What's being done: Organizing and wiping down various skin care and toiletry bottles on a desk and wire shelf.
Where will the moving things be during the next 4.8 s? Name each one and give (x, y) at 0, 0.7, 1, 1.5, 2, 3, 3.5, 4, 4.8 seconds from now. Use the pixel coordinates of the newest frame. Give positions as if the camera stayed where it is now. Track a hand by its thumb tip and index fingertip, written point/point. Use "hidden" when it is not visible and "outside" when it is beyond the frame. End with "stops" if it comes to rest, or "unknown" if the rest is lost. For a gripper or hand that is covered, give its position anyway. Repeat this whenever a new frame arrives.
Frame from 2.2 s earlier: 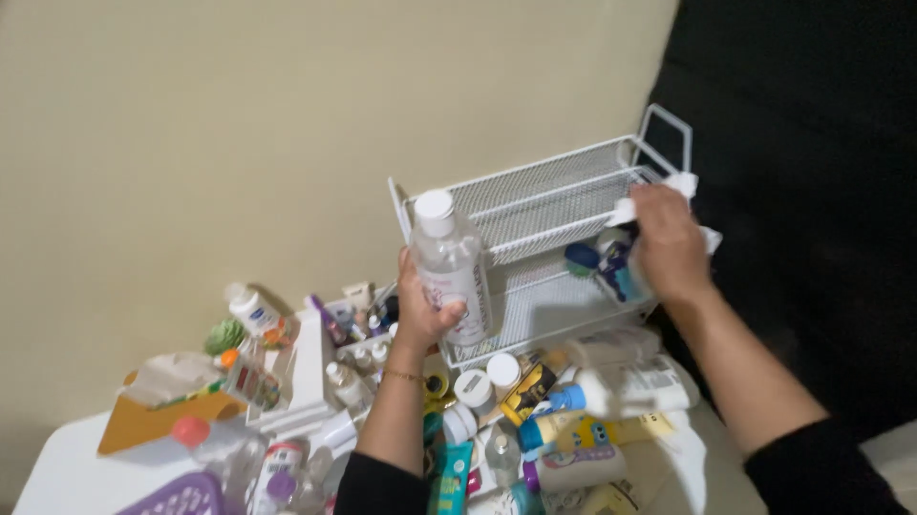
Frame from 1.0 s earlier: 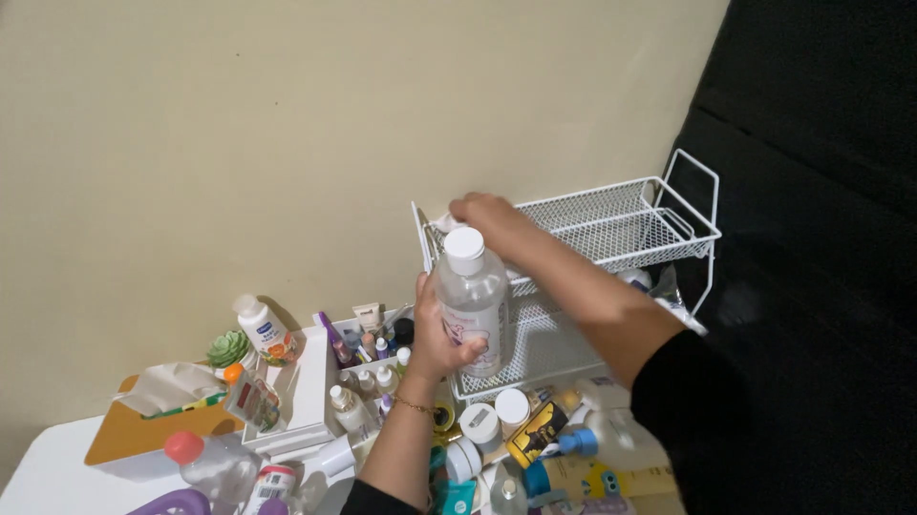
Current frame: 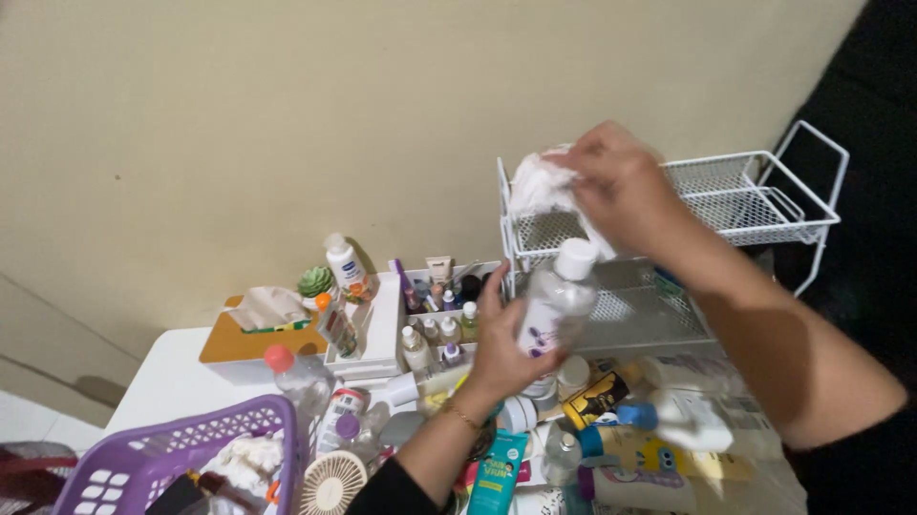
clear glycolic acid bottle with white cap: (555, 312) (530, 325) (445, 319) (484, 341) (487, 322) (493, 354) (451, 359) (484, 344) (402, 362)
white wipe: (547, 189) (578, 183) (655, 230) (433, 352) (445, 355) (488, 350) (494, 321) (509, 272) (456, 464)
left hand: (565, 354)/(544, 298) (539, 357)/(529, 297) (433, 341)/(473, 301) (445, 332)/(487, 333) (453, 335)/(506, 322) (463, 350)/(508, 336) (410, 350)/(461, 320) (444, 331)/(491, 314) (342, 363)/(388, 325)
right hand: (567, 190)/(540, 165) (589, 171)/(577, 157) (649, 241)/(642, 224) (473, 358)/(453, 325) (475, 367)/(463, 340) (477, 371)/(492, 292) (464, 347)/(470, 278) (490, 294)/(483, 254) (475, 437)/(465, 430)

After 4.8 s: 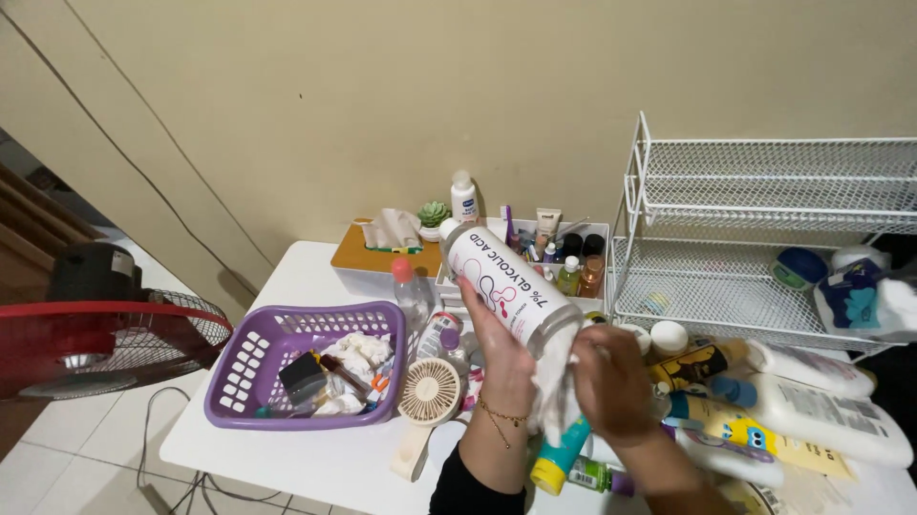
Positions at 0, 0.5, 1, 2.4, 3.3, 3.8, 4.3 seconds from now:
clear glycolic acid bottle with white cap: (510, 288) (557, 274) (592, 278) (576, 273) (586, 276) (573, 267) (543, 253)
white wipe: (555, 378) (557, 354) (550, 350) (555, 325) (578, 289) (532, 294) (518, 336)
left hand: (458, 278)/(501, 254) (503, 288)/(547, 269) (541, 274)/(601, 268) (536, 267)/(573, 252) (556, 281)/(585, 264) (539, 290)/(563, 258) (510, 279)/(552, 267)
right hand: (574, 361)/(569, 349) (589, 329)/(573, 304) (570, 371)/(570, 322) (569, 339)/(582, 295) (594, 277)/(595, 224) (563, 297)/(555, 239) (545, 327)/(532, 269)

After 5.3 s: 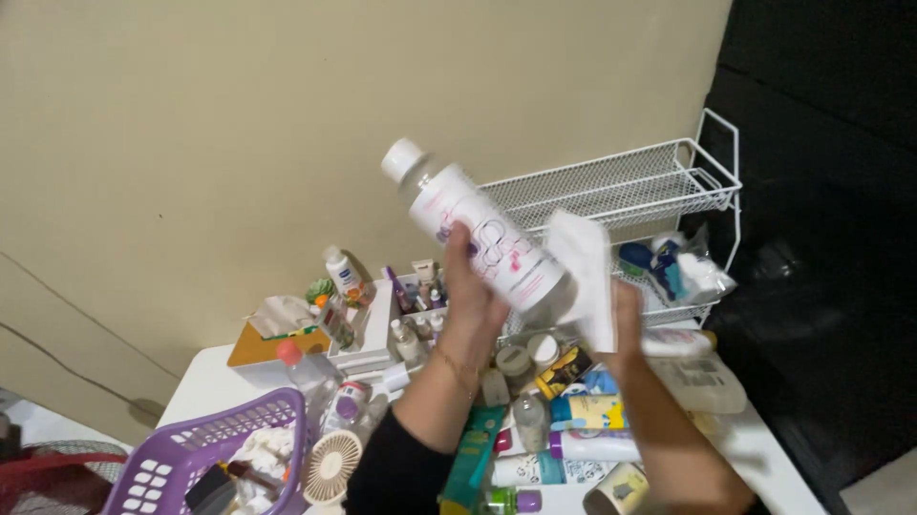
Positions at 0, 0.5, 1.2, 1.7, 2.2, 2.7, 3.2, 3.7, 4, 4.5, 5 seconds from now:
clear glycolic acid bottle with white cap: (480, 236) (760, 117) (705, 122) (667, 160) stops
white wipe: (585, 272) (799, 342) (785, 338) (742, 316) (603, 385) (646, 366) (517, 290) (526, 350) (530, 381) (537, 426) (532, 360)
white Cetaphil bottle with blue pump: (691, 383) (691, 383) (691, 383) (691, 383) (698, 384) (582, 382) (462, 332) (413, 325) (413, 322) (428, 314) (449, 319)
small green bottle with purple cap: (512, 501) (512, 501) (512, 501) (512, 501) (512, 501) (512, 501) hidden hidden hidden (494, 419) (472, 444)
left hand: (465, 229)/(486, 214) (767, 138)/(724, 96) (706, 137)/(669, 77) (673, 310)/(683, 248) (500, 440)/(486, 364) (476, 424)/(472, 343) (463, 349)/(459, 330) (415, 343)/(418, 326) (414, 340)/(415, 322) (412, 331)/(422, 316) (412, 326)/(451, 313)
right hand: (586, 284)/(572, 272) (757, 340)/(743, 314) (773, 366)/(767, 334) (729, 331)/(743, 309) (591, 395)/(609, 374) (639, 348)/(622, 330) (521, 271)/(518, 270) outside outside (543, 459)/(539, 422) (553, 377)/(548, 355)

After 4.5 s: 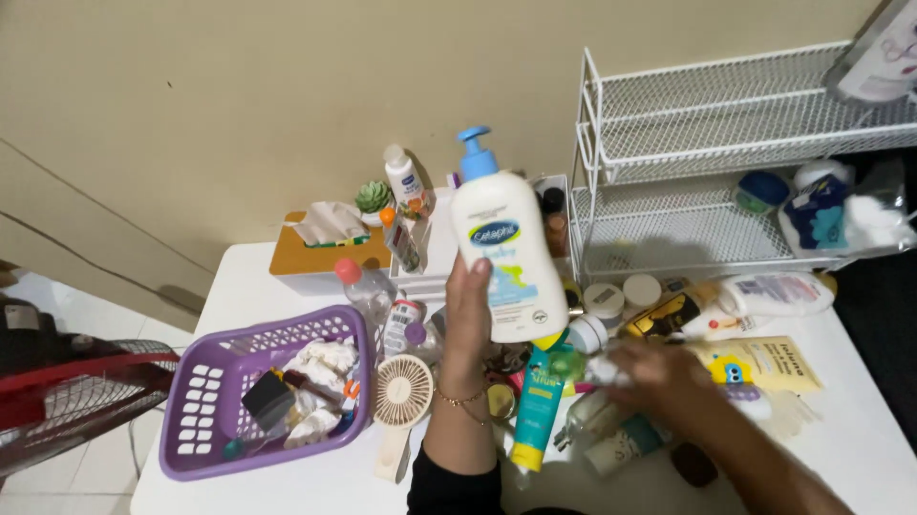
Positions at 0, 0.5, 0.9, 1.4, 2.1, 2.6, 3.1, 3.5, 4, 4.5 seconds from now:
white wipe: (605, 369) (625, 308) (575, 240) (565, 257) (551, 260) (540, 266) (514, 252) (487, 311) (511, 306) (605, 241)
white Cetaphil bottle with blue pump: (506, 246) (532, 254) (584, 286) (550, 268) (540, 264) (564, 270) (546, 258) (528, 243) (533, 241) (562, 264)
small green bottle with purple cap: (569, 365) (579, 416) stops
left hand: (487, 264)/(495, 246) (486, 258)/(533, 247) (536, 276)/(581, 264) (498, 272)/(548, 262) (493, 261)/(549, 259) (532, 272)/(564, 254) (508, 257)/(542, 250) (489, 255)/(530, 243) (505, 279)/(504, 223) (586, 321)/(514, 219)
right hand: (610, 403)/(606, 364) (650, 331)/(645, 305) (586, 289)/(580, 264) (569, 293)/(569, 277) (541, 313)/(533, 296) (541, 307)/(537, 299) (526, 289)/(519, 273) (506, 335)/(508, 317) (539, 329)/(531, 299) (562, 274)/(587, 220)

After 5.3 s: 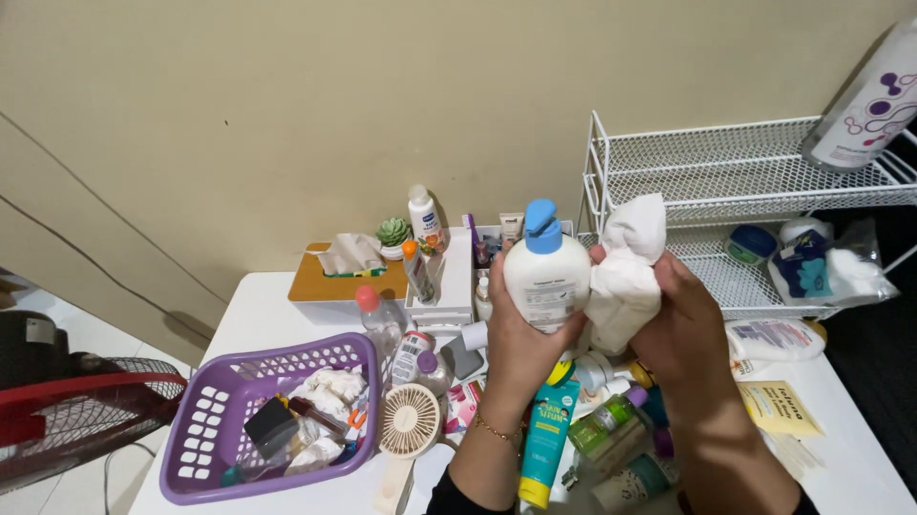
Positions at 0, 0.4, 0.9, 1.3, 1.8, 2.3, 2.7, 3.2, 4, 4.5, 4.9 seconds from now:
white wipe: (628, 272) (650, 272) (614, 260) (603, 269) (659, 242) (624, 263) (603, 269) (618, 273) (623, 264) (575, 323) (581, 306)
white Cetaphil bottle with blue pump: (547, 279) (563, 285) (585, 274) (593, 266) (604, 308) (572, 291) (569, 288) (577, 288) (575, 290) (560, 283) (549, 282)
left hand: (586, 317)/(500, 246) (581, 312)/(510, 247) (588, 306)/(550, 262) (576, 305)/(556, 267) (601, 321)/(581, 261) (529, 286)/(549, 258) (526, 287)/(547, 257) (539, 298)/(553, 263) (545, 300)/(555, 263) (514, 286)/(542, 255) (501, 284)/(526, 255)
right hand: (670, 257)/(621, 233) (689, 253)/(658, 227) (585, 286)/(601, 263) (560, 288)/(584, 265) (641, 283)/(635, 242) (591, 300)/(599, 275) (563, 307)/(580, 278) (577, 299)/(602, 276) (581, 299)/(613, 262) (539, 367)/(547, 322) (551, 354)/(556, 315)

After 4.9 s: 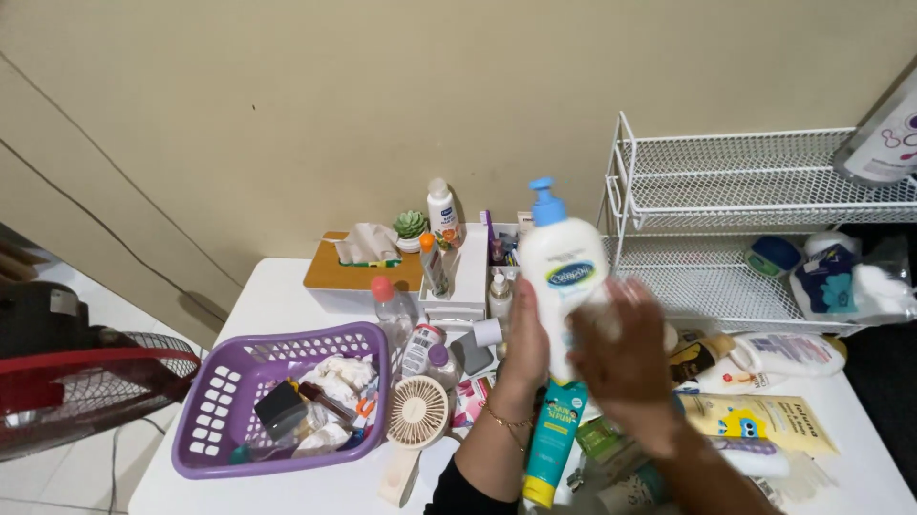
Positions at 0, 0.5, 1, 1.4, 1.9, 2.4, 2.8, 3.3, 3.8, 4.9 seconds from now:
white wipe: (599, 308) (585, 345) (573, 329) (661, 234) (679, 219) (711, 251) (668, 261) (680, 260) (655, 256) (674, 265)
white Cetaphil bottle with blue pump: (567, 283) (540, 283) (570, 283) (614, 288) (641, 294) (642, 299) (624, 285) (626, 294) (609, 285) (617, 291)
left hand: (520, 283)/(545, 256) (496, 281)/(517, 252) (526, 279)/(554, 254) (576, 306)/(587, 261) (614, 325)/(611, 278) (641, 356)/(617, 276) (640, 336)/(575, 258) (646, 339)/(606, 279) (630, 322)/(584, 268) (632, 323)/(584, 269)
right hand: (567, 353)/(574, 315) (551, 376)/(561, 346) (540, 373)/(553, 330) (593, 293)/(655, 245) (644, 278)/(673, 239) (674, 265)/(691, 239) (638, 269)/(663, 242) (649, 267)/(669, 243) (643, 273)/(645, 246) (640, 273)/(665, 241)

